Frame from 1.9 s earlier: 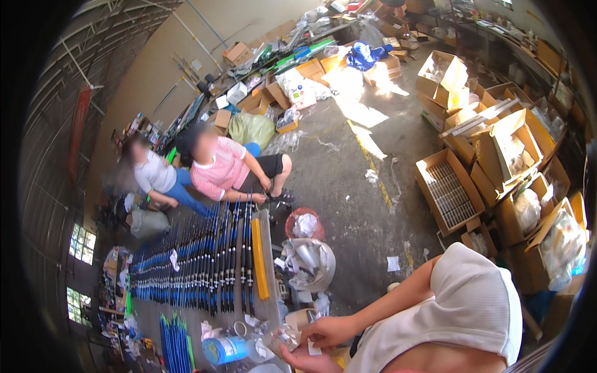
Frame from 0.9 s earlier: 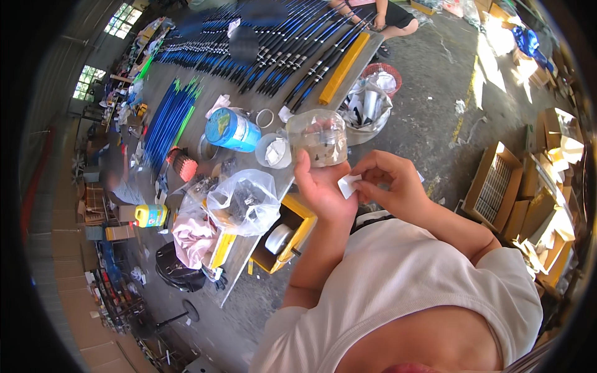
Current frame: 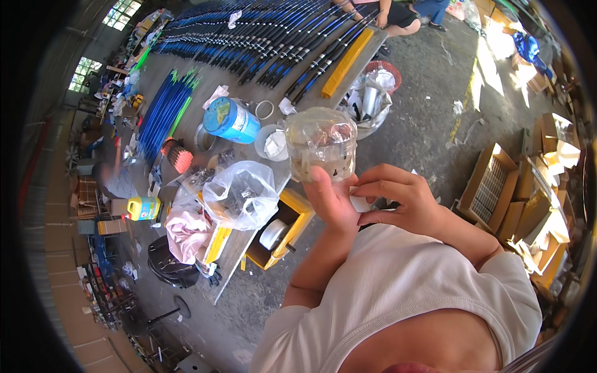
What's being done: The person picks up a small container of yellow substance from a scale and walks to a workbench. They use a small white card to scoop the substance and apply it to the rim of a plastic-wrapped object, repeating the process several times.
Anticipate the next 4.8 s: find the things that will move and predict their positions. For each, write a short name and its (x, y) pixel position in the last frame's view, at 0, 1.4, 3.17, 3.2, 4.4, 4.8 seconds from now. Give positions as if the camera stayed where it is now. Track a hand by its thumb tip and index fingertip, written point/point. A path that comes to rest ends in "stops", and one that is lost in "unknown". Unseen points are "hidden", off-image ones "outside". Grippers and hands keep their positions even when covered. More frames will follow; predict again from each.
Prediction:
clear plastic-wrapped container: (321, 145) (312, 169) (313, 164) (310, 166) (310, 175) (310, 176)
small white card: (360, 202) (368, 164) (390, 187) (387, 187) (386, 180) (363, 194)
left hand: (310, 170)/(317, 138) (356, 184)/(330, 154) (336, 195)/(299, 152) (336, 196)/(298, 153) (334, 189)/(311, 161) (344, 203)/(322, 165)
right hand: (366, 219)/(362, 194) (389, 174)/(392, 166) (412, 191)/(412, 189) (410, 193)/(409, 190) (405, 196)/(408, 195) (384, 207)/(390, 208)

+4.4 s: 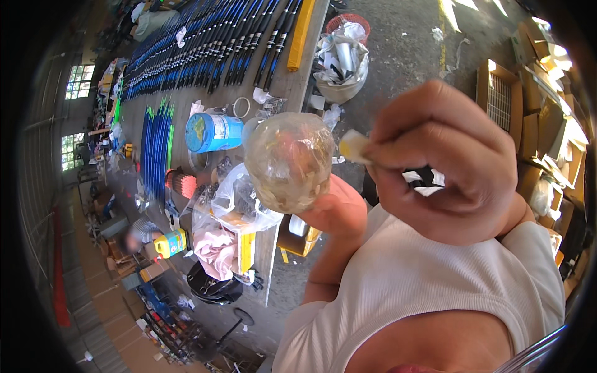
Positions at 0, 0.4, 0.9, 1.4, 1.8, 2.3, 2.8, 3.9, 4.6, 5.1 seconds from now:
clear plastic-wrapped container: (289, 162) (281, 167) (275, 169) (283, 162) (275, 168) (277, 168) (277, 177) (290, 182) (305, 182) (308, 165)
small white card: (354, 147) (337, 171) (337, 141) (313, 145) (319, 160) (324, 173) (333, 179) (357, 187) (334, 174) (360, 169)
left hand: (321, 167)/(285, 147) (331, 182)/(289, 151) (318, 183)/(277, 161) (318, 181)/(280, 150) (306, 185)/(270, 146) (310, 200)/(271, 155) (323, 216)/(283, 165) (299, 238)/(263, 172) (305, 226)/(276, 167) (288, 215)/(269, 153)
right hand: (389, 158)/(388, 158) (371, 177)/(374, 179) (370, 158)/(372, 160) (351, 150)/(352, 151) (353, 162)/(351, 162) (359, 178)/(357, 176) (368, 182)/(366, 185) (393, 191)/(390, 192) (376, 175)/(369, 179) (393, 174)/(393, 175)

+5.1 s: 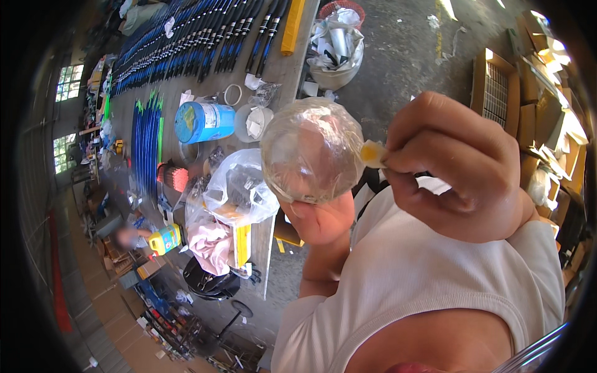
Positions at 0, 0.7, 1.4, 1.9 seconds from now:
small white card: (373, 155) (363, 121) (364, 149) (399, 127)
left hand: (291, 208)/(266, 139) (285, 209)/(266, 135) (298, 196)/(284, 126) (274, 221)/(269, 158)
right hand: (409, 160)/(412, 162) (399, 132)/(398, 130) (400, 158)/(400, 153) (433, 135)/(443, 136)

